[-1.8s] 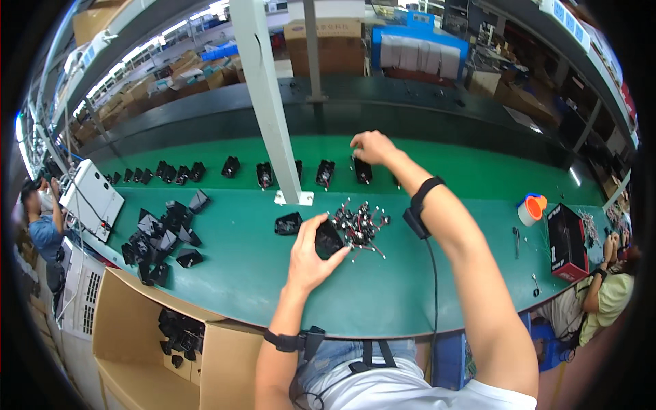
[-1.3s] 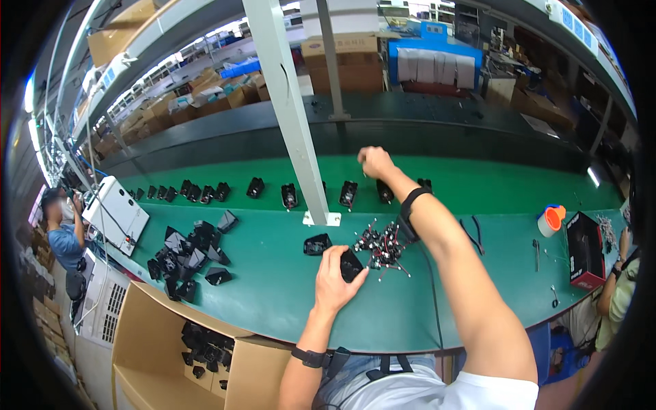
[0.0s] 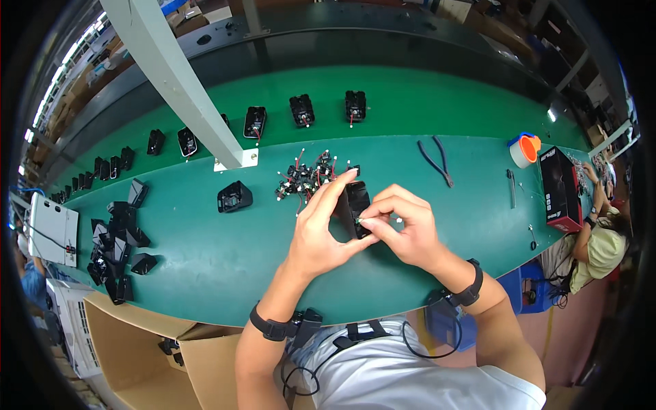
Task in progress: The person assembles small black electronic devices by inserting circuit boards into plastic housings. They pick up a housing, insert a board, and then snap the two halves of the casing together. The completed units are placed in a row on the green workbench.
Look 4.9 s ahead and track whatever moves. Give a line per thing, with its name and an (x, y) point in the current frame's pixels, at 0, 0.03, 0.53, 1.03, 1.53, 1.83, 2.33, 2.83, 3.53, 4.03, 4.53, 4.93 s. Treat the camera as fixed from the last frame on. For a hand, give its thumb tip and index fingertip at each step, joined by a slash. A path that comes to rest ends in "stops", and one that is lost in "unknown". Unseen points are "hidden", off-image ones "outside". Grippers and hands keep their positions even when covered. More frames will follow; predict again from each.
black plastic housing: (355, 210) (354, 211) (311, 245) (268, 254) (392, 110) (374, 108) stops
black plastic housing: (235, 197) (235, 197) (235, 197) (235, 197) (243, 188) (255, 179) (319, 191) (345, 202) (369, 222) (370, 225) (365, 222) (362, 224)
small circuit board with red wire: hidden hidden hidden hidden (361, 164) (364, 171) (382, 177) (386, 191) (374, 227) (381, 227) (375, 230) hidden
left hand: (374, 232)/(353, 171) (375, 233)/(355, 171) (379, 248)/(346, 184) (365, 235)/(322, 175) (252, 206)/(227, 186) (267, 186)/(238, 173) (331, 206)/(311, 167) (362, 235)/(344, 165) (377, 252)/(367, 182) (380, 256)/(368, 190) (378, 252)/(361, 185) (381, 253)/(366, 181)
right hand: (364, 224)/(364, 215) (363, 226)/(363, 217) (376, 244)/(364, 241) (367, 232)/(360, 224) (404, 121)/(400, 107) (364, 188)/(356, 174) (380, 183)/(379, 179) (387, 193)/(387, 193) (376, 233)/(375, 227) (383, 226)/(380, 211) (382, 230)/(374, 213) (381, 232)/(370, 201)

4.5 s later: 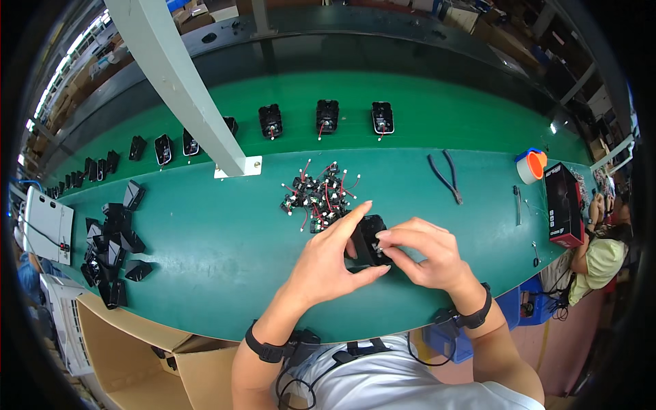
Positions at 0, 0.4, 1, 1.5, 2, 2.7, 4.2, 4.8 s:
black plastic housing: (370, 241) (369, 244) (364, 241) (357, 252) (407, 122) (378, 123) stops
black plastic housing: hidden hidden hidden hidden hidden hidden (232, 280) (250, 287)
bunch of black plastic housings: (106, 242) (106, 242) (106, 242) (106, 242) (106, 242) (103, 248) (221, 250) (203, 247)
left hand: (381, 271)/(367, 201) (384, 273)/(373, 198) (382, 258)/(358, 202) (386, 247)/(357, 195) (308, 186)/(299, 176) (121, 237)/(92, 225) (237, 294)/(224, 230) (248, 300)/(240, 275)
right hand: (387, 250)/(381, 234) (386, 252)/(377, 221) (389, 266)/(381, 225) (395, 237)/(387, 210) (407, 128)/(411, 115) (423, 206)/(418, 187) (400, 225)/(395, 197) (343, 223)/(345, 210)

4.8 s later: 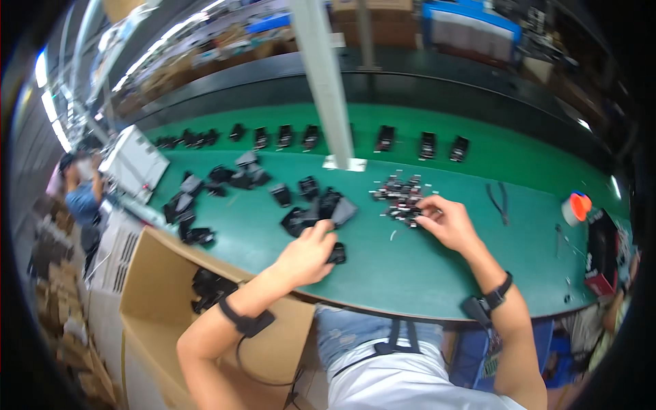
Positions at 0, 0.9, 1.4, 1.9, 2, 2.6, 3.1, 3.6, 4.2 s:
black plastic housing: (334, 253) (429, 199) (429, 205) (428, 208) (429, 208) (434, 214) (436, 215) (442, 236) (430, 213)
small circuit board with red wire: (419, 212) (435, 223) (448, 217) (448, 212) (448, 209) (452, 208) (451, 205) (455, 217) (452, 219)
left hand: (327, 264)/(330, 240) (438, 213)/(432, 188) (436, 217)/(426, 190) (433, 223)/(430, 193) (432, 221)/(431, 191) (434, 225)/(440, 195) (443, 233)/(442, 205) (444, 248)/(452, 220) (441, 224)/(437, 194)
right hand: (420, 220)/(424, 211) (433, 230)/(438, 221) (442, 224)/(450, 214) (450, 217)/(450, 210) (451, 216)/(452, 210) (455, 214)/(454, 206) (456, 212)/(455, 207) (458, 215)/(460, 210) (459, 221)/(464, 214)

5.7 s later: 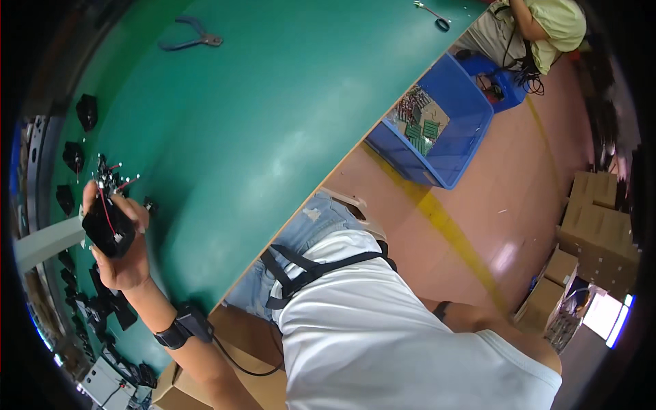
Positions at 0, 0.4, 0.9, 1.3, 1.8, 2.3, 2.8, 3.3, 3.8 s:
black plastic housing: (109, 227) (124, 223) (121, 224) (122, 228) (124, 229) (127, 240) (86, 297) (72, 286) (59, 275)
small circuit board with red wire: (117, 237) (133, 237) (128, 237) (130, 240) (131, 240) (152, 241) (179, 218) (151, 204) hidden
left hand: (95, 251)/(99, 174) (106, 252)/(110, 170) (103, 252)/(109, 172) (106, 255)/(109, 174) (108, 255)/(110, 174) (130, 256)/(131, 175) (191, 241)/(162, 172) (158, 228)/(123, 163) (117, 208)/(88, 178)
right hand: (395, 274)/(377, 288) (414, 248)/(390, 253) (405, 263)/(400, 257) (405, 270)/(417, 269) (405, 268)/(413, 267) (409, 271)/(402, 268) (429, 255)/(431, 249) (176, 229)/(140, 202) (131, 209)/(109, 185)

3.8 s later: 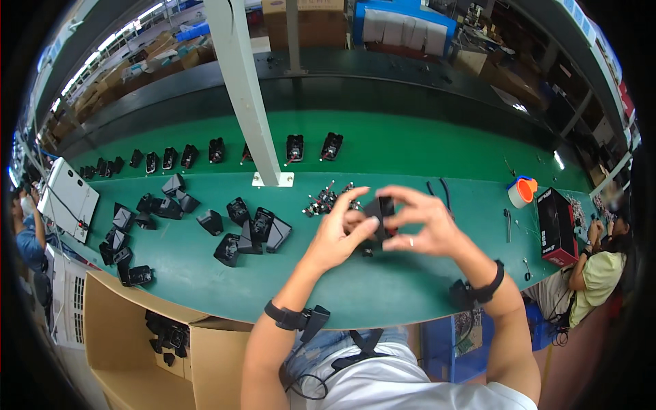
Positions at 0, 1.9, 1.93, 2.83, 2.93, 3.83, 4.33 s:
black plastic housing: (377, 220) (334, 147) stops
black plastic housing: (279, 234) (339, 208) (344, 210) (381, 225) (380, 226) (375, 227) (376, 218)
left hand: (368, 228)/(361, 191) (325, 186)/(351, 187) (331, 186)/(357, 188) (380, 227)/(384, 196) (378, 230)/(383, 196) (376, 214)/(383, 201) (374, 202)/(375, 196)
right hand: (386, 242)/(388, 220) (394, 223)/(395, 215) (397, 224)/(397, 215) (399, 226)/(403, 218) (399, 228)/(403, 220) (387, 236)/(389, 227) (389, 243)/(385, 228)

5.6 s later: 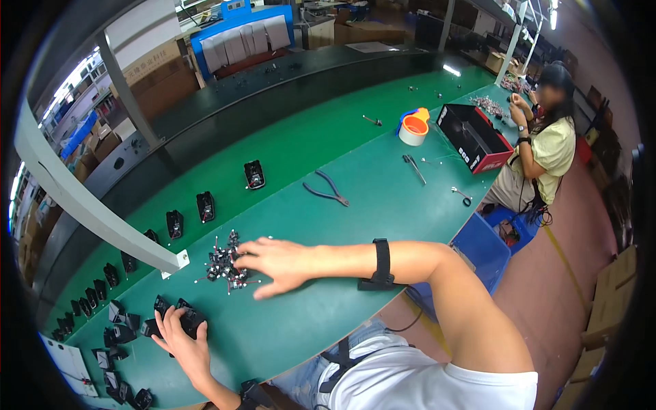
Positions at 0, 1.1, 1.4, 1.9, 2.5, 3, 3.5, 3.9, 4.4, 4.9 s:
black plastic housing: (191, 321) (229, 259) (238, 262) (249, 261) (259, 268) (260, 269) (265, 279) (269, 284) (266, 278) (260, 276)
small circuit board with red wire: hidden (288, 243) (285, 239) (284, 240) (281, 252) (279, 248) (282, 277) (287, 287) (286, 280) (282, 270)
left hand: (203, 330)/(182, 317) (247, 264)/(234, 245) (258, 269)/(244, 247) (261, 282)/(255, 254) (263, 285)/(260, 252) (261, 287)/(261, 251) (265, 296)/(275, 262) (267, 302)/(278, 271) (267, 293)/(271, 262) (261, 292)/(263, 261)
right hand: (261, 289)/(243, 264) (290, 254)/(280, 248) (286, 240)/(276, 239) (289, 241)/(280, 235) (288, 255)/(282, 249) (286, 250)/(282, 244) (297, 279)/(292, 277) (298, 287)/(295, 285) (294, 277)/(286, 272) (288, 269)/(282, 261)

